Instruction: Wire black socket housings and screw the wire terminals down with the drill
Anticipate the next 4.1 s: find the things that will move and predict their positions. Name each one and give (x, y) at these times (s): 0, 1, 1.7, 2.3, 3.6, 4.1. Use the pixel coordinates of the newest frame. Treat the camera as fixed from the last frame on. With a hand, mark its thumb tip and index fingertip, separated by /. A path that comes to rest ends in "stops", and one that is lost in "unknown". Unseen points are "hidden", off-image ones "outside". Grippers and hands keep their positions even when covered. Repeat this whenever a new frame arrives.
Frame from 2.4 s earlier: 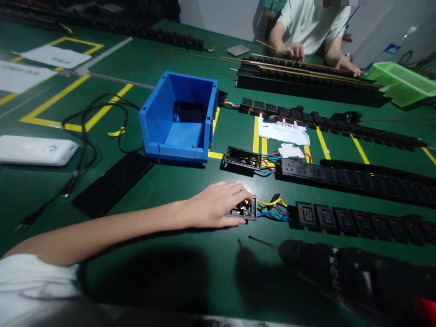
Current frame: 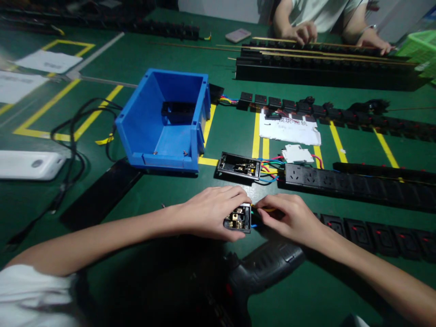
yellow wire with ring terminal: (270, 209) (272, 211) (279, 215) (273, 221) (274, 219) (270, 221)
right hand: (262, 213)/(259, 212) (262, 214)/(253, 206) (272, 222)/(269, 221) (263, 225)/(264, 225) (265, 225)/(269, 225) (262, 226)/(268, 226)

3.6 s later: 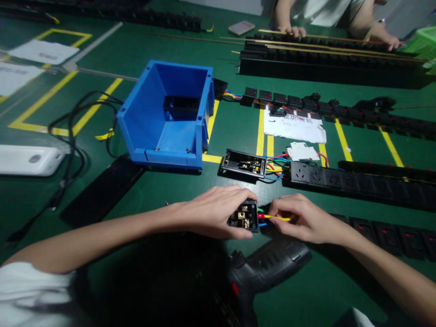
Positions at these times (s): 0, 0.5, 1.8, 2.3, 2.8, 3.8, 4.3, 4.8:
yellow wire with ring terminal: (278, 217) (274, 219) (270, 221) stops
left hand: (249, 234)/(256, 203) (249, 234)/(254, 204) (249, 236)/(255, 204) (250, 239)/(256, 206) (252, 232)/(255, 204) (214, 156)/(199, 148) (210, 164)/(192, 152) (212, 167)/(194, 161)

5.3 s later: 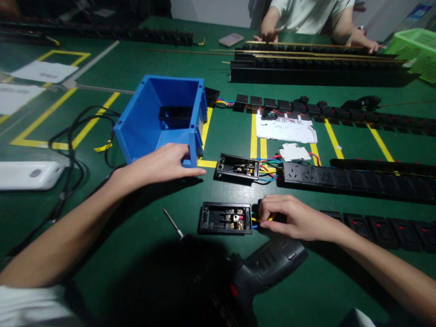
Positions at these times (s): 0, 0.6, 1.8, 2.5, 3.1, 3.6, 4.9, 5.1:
small metal screw: hidden hidden (187, 159) (231, 219) (236, 218) stops
left hand: (206, 173)/(191, 166) (204, 172)/(191, 165) (190, 163)/(187, 159) (233, 225)/(228, 221) (233, 222)/(237, 219) (232, 221)/(237, 218) (232, 220)/(230, 223) (231, 220)/(229, 223)

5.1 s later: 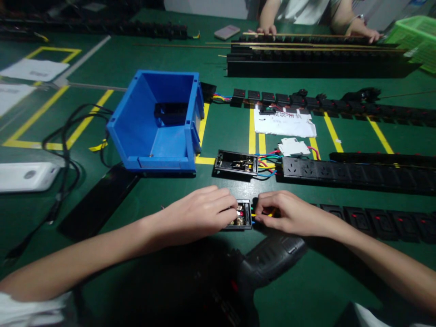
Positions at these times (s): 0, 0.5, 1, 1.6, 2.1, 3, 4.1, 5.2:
left hand: (231, 216)/(228, 219) (233, 216)/(229, 217) (235, 215)/(231, 215) (246, 215)/(242, 213) (247, 216)/(243, 214) (236, 232)/(244, 213) (233, 231)/(239, 218) (240, 234)/(240, 216)
right hand: (260, 220)/(259, 221) (263, 221)/(263, 221) (263, 221)/(264, 222) (264, 221)/(269, 221) (266, 221)/(270, 222) (265, 222)/(269, 222) (264, 220)/(265, 219) (259, 218)/(263, 218)

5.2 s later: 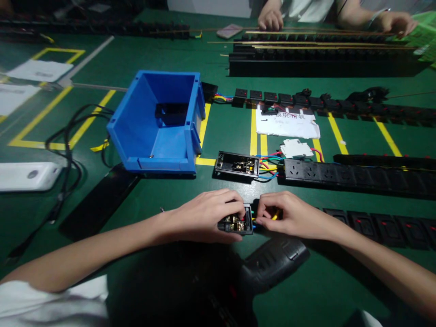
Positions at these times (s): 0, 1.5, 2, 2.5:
black cordless drill: (243, 278) (243, 278) (243, 278) (235, 290)
right hand: (259, 222)/(263, 222) (261, 225)/(262, 221) (264, 236)/(260, 228) (241, 283)/(218, 268)

